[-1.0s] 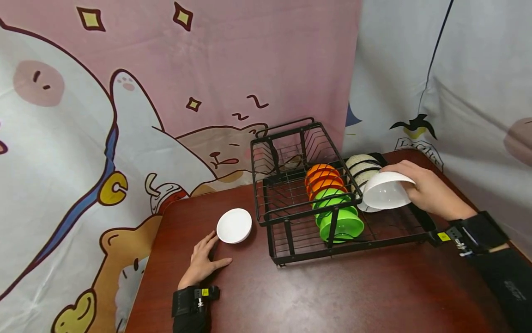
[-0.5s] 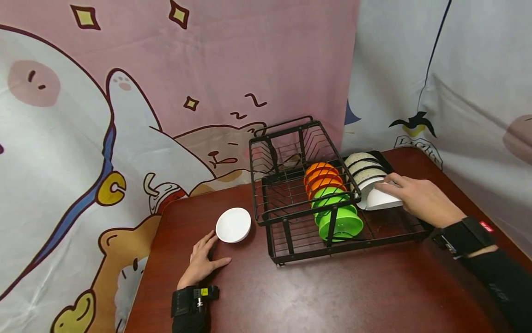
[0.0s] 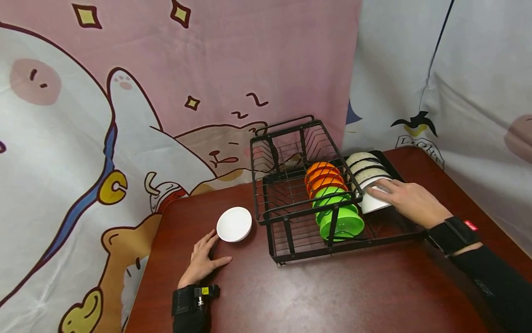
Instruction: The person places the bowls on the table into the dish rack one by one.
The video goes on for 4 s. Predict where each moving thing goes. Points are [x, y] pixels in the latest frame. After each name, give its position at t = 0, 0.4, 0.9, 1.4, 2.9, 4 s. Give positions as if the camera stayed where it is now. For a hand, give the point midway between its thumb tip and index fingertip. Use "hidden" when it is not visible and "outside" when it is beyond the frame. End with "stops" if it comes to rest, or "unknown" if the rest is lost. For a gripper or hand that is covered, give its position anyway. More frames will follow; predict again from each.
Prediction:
white bowl: [234, 225] [234, 225] [234, 225] [234, 225] [211, 204] [227, 156]
left hand: [223, 248] [223, 249] [223, 249] [223, 248] [193, 209] [205, 155]
right hand: [384, 194] [384, 194] [383, 194] [381, 196] [385, 147] [355, 114]

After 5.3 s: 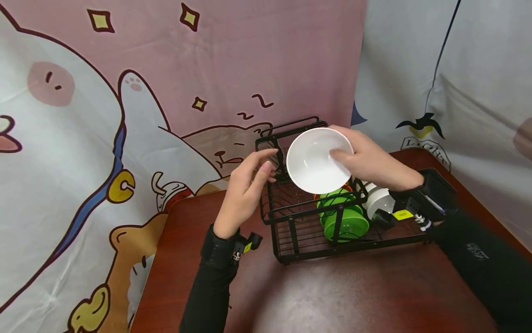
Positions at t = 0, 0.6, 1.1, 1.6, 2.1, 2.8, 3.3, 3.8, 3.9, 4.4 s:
white bowl: [320, 161] [399, 133] [401, 147] [402, 195] [397, 208] [389, 212] [391, 217] [391, 217] [391, 217] hidden
left hand: [271, 158] [243, 228] [242, 237] stops
right hand: [324, 141] [402, 118] [409, 134] [405, 182] [408, 204] [397, 209] stops

